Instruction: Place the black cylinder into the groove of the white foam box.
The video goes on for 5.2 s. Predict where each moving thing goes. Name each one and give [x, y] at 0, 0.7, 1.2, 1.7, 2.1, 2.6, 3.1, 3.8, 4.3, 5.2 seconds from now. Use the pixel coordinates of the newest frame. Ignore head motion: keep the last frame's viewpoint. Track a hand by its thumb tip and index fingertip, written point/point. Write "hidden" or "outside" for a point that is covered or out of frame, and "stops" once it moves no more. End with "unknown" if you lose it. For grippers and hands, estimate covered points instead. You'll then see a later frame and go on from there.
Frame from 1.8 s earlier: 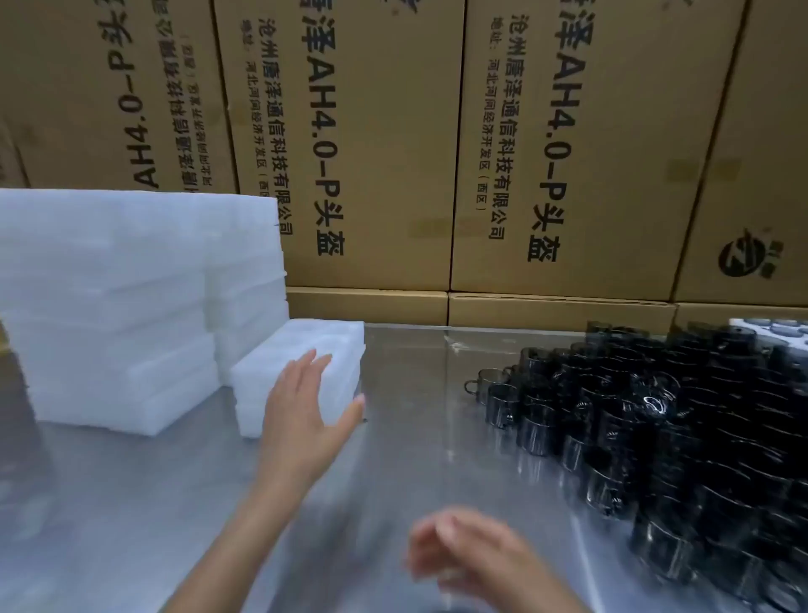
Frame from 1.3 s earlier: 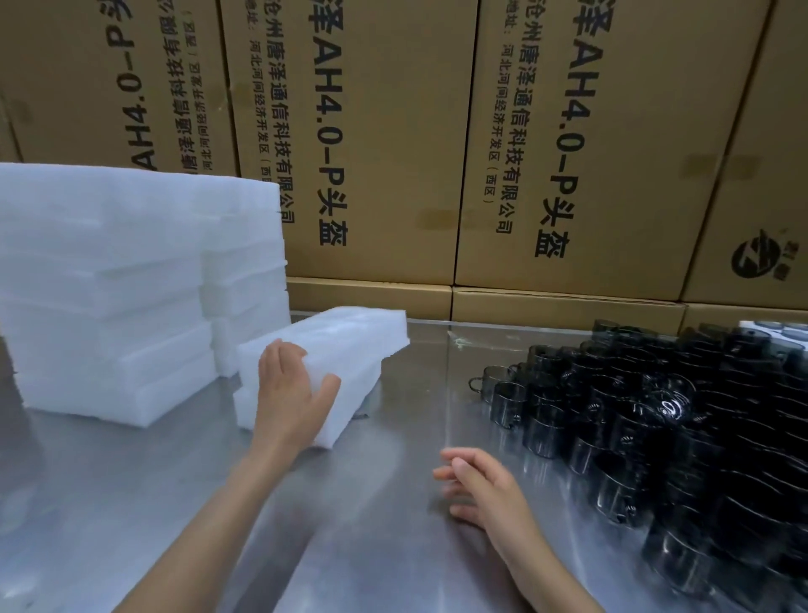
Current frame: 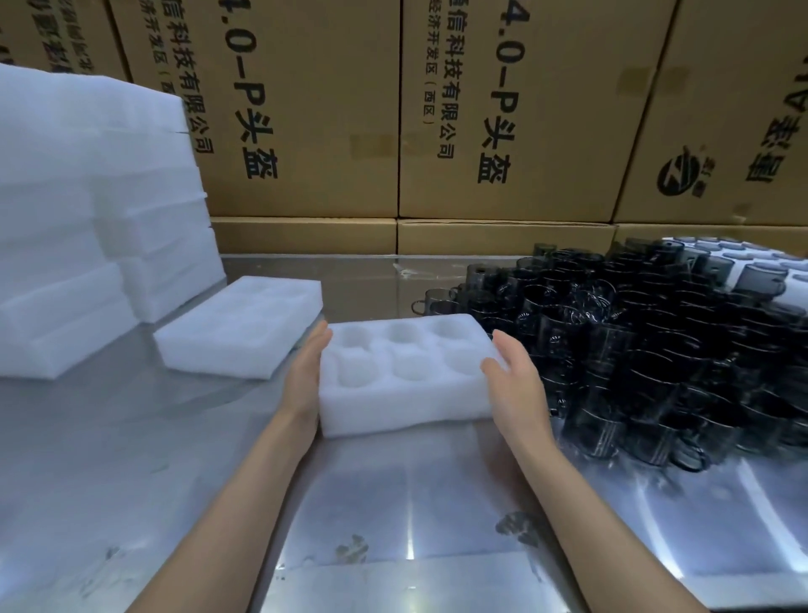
black glass cup: hidden [558, 310] [349, 302] [341, 323] [341, 328] [349, 330] [357, 332] stops
black glass cup: hidden hidden hidden hidden hidden hidden [482, 281] [440, 260] [400, 315] [399, 330]
left hand: [331, 328]/[338, 328] [326, 328]/[341, 323] [319, 327]/[352, 326] [310, 325]/[345, 325] [333, 332]/[337, 295] [343, 345]/[356, 319] [335, 368]/[341, 322] [331, 374]/[340, 324] [331, 373]/[344, 326] [392, 337]/[405, 295]
right hand: [488, 360]/[481, 325] [527, 298]/[543, 307] [365, 308]/[365, 314] [354, 324]/[361, 338] [368, 330]/[350, 294] [364, 326]/[358, 305] [491, 282]/[511, 265] [434, 268]/[430, 269] [406, 313]/[394, 311] [415, 319]/[401, 289]

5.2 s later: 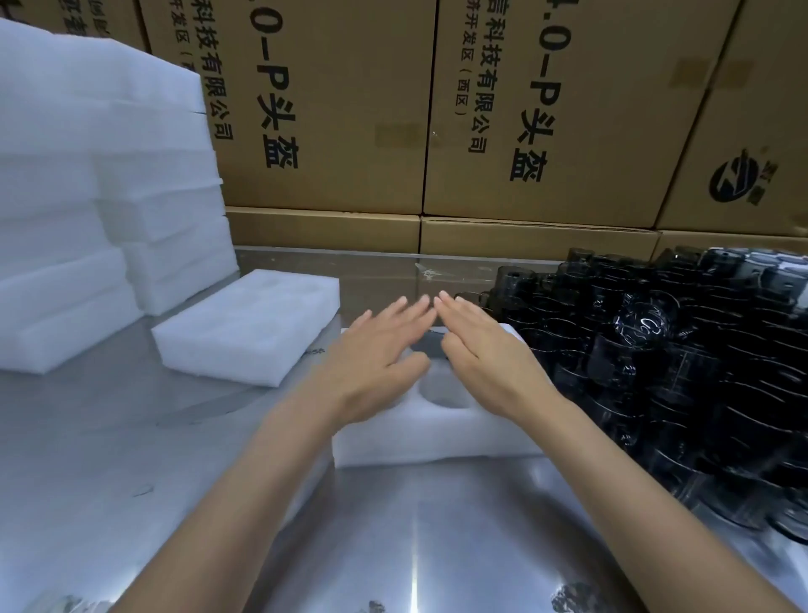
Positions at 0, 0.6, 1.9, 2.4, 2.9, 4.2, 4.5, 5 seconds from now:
black glass cup: hidden hidden [493, 320] [489, 330] [494, 329] [487, 341] stops
black glass cup: hidden hidden hidden hidden hidden [471, 309] [467, 310] [449, 275]
left hand: [422, 348]/[438, 299] [397, 329]/[419, 314] [404, 349]/[425, 351] [406, 347]/[425, 350] [426, 341]/[444, 309] [449, 338]/[458, 334] [344, 324]/[371, 321] [352, 318]/[374, 314]
right hand: [448, 328]/[432, 292] [464, 314]/[476, 303] [471, 309]/[499, 331] [479, 322]/[496, 334] [507, 291]/[489, 278] [501, 311]/[483, 306] [479, 319]/[487, 337] [453, 255]/[453, 269]

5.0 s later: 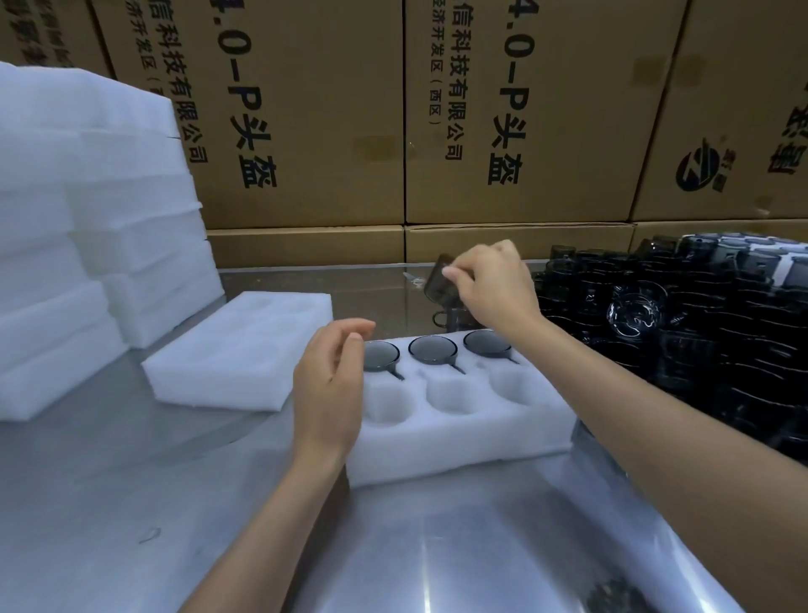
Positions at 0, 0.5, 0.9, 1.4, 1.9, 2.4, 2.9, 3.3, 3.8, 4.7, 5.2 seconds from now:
black glass cup: [444, 282] [390, 342] [381, 368] [376, 390] [383, 399] stops
black glass cup: hidden hidden hidden hidden hidden [513, 288] [507, 288] [482, 279] [453, 381] [461, 387] [461, 391]
left hand: [354, 333]/[377, 327] [417, 350]/[380, 297] [408, 386]/[390, 316] [395, 412]/[394, 360] [392, 450]/[383, 355] [415, 434]/[408, 374] [394, 408]/[386, 424] [398, 413]/[399, 406] [401, 412]/[405, 392] [437, 428]/[440, 372] [451, 416]/[437, 394]
right hand: [447, 262]/[447, 276] [417, 330]/[395, 333] [396, 373]/[400, 378] [381, 399]/[381, 403] [400, 398]/[381, 356] [424, 339]/[410, 317] [491, 295]/[505, 280] [497, 282]/[491, 290] [461, 392]/[465, 403] [484, 389]/[451, 347] [466, 367]/[447, 371]

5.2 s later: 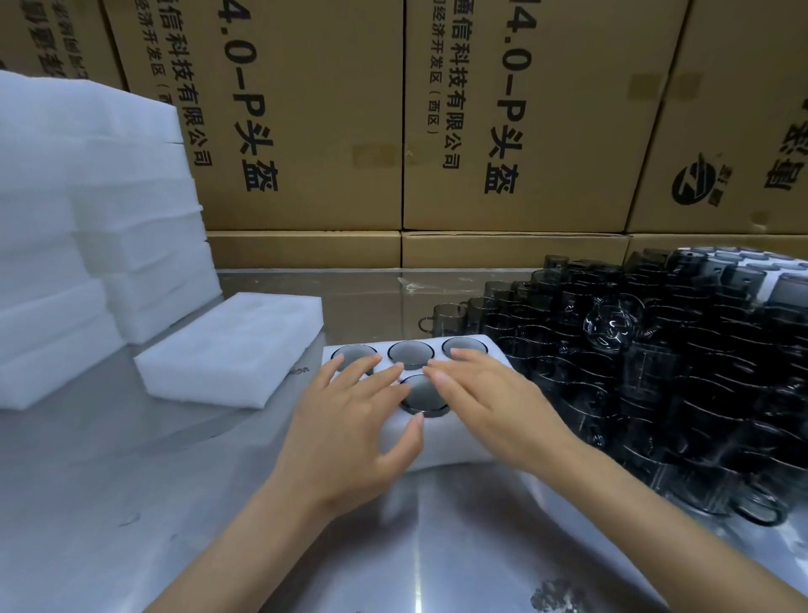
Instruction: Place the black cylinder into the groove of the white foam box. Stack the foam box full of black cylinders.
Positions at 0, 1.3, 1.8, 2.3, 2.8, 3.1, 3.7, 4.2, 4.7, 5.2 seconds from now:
white foam box: [425, 404] [425, 404] [425, 404] [425, 404] [425, 404] [425, 404] [425, 404] [391, 383] [365, 307] [365, 275]
white foam box: [234, 348] [234, 348] [234, 348] [234, 348] [234, 348] [234, 348] [234, 348] [159, 366] [155, 383] [155, 383]
black glass cup: [424, 394] [366, 257] stops
black glass cup: hidden [494, 349] [495, 371] [490, 393] [480, 398] [394, 257] stops
left hand: [416, 418]/[408, 397] [442, 434]/[430, 414] [444, 437]/[430, 418] [495, 440]/[482, 371] [476, 455]/[481, 377] [431, 435]/[415, 355] [318, 377]/[312, 346] [223, 388]/[226, 351] [354, 359]/[343, 316] [354, 301]/[344, 277]
right hand: [435, 372]/[420, 375] [478, 338]/[496, 327] [465, 388]/[454, 344] [480, 404]/[467, 350] [463, 433]/[463, 362] [450, 436]/[449, 364] [441, 469]/[446, 385] [405, 411]/[412, 364] [375, 325]/[385, 294] [377, 284]/[389, 278]

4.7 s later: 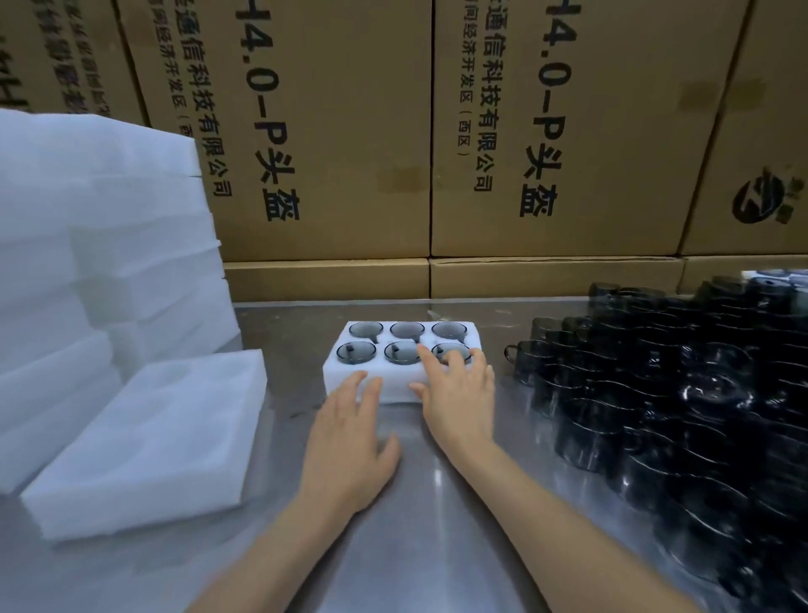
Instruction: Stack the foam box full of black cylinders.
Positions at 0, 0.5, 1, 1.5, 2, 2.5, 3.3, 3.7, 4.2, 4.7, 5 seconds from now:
white foam box: [403, 360] [395, 313] [397, 300] stops
white foam box: [158, 436] [158, 436] [158, 436] [158, 436] [158, 436] [175, 406] [373, 417] [400, 434] [451, 444] [456, 443] [464, 445]
black glass cup: hidden hidden hidden hidden hidden hidden hidden hidden hidden [627, 453] [616, 370]
left hand: [391, 425]/[377, 370] [384, 342]/[372, 315] [389, 333]/[372, 318] [380, 336]/[372, 330] [379, 436]/[375, 422] [233, 493]/[190, 449] [263, 433]/[254, 409] [307, 463]/[310, 441] [373, 457]/[356, 470] [364, 440]/[352, 394] [376, 468]/[366, 397]
right hand: [412, 378]/[423, 341] [409, 322]/[422, 315] [410, 322]/[413, 306] [419, 339]/[418, 334] [454, 416]/[440, 411] [505, 495]/[475, 475] [509, 463]/[516, 443] [539, 450]/[539, 455] [636, 433]/[603, 401] [592, 433]/[578, 431] [601, 359]/[611, 356]

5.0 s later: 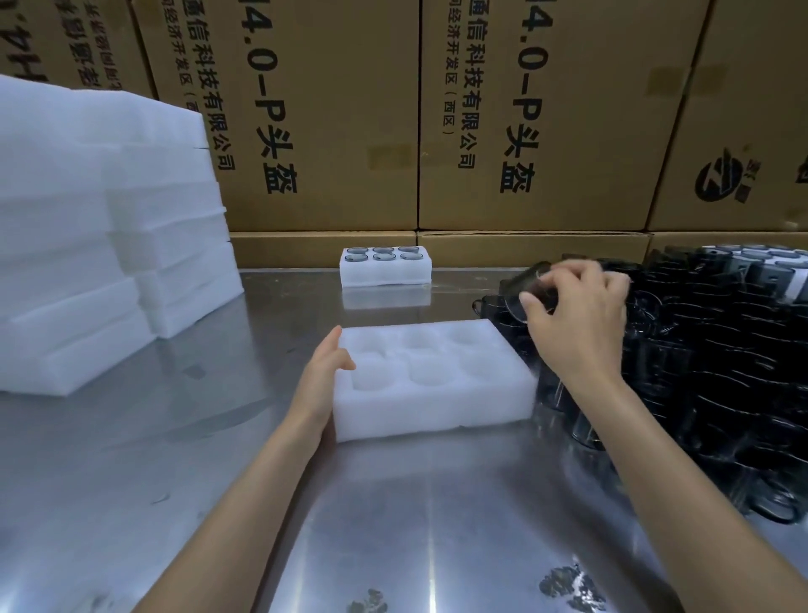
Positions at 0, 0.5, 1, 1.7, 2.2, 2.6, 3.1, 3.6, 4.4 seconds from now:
white foam box: [432, 377] [449, 395] [462, 394] stops
black glass cup: [530, 293] [405, 328] [387, 338] [394, 347] [402, 350] [393, 352] [395, 346] [391, 352] [391, 352]
black glass cup: hidden hidden hidden hidden hidden hidden hidden [583, 387] [554, 341]
left hand: [351, 368]/[348, 326] [359, 381]/[384, 350] [373, 391]/[383, 346] [381, 382]/[398, 315] [392, 366]/[391, 312] [389, 374]/[383, 324] [392, 381]/[384, 330] [415, 385]/[418, 368] [406, 383]/[401, 353]
right hand: [526, 290]/[536, 289] [394, 292]/[408, 312] [363, 342]/[379, 330] [408, 353]/[393, 317] [404, 359]/[396, 310] [397, 359]/[389, 320] [390, 360]/[397, 327] [564, 359]/[564, 363] [562, 304]/[561, 330]

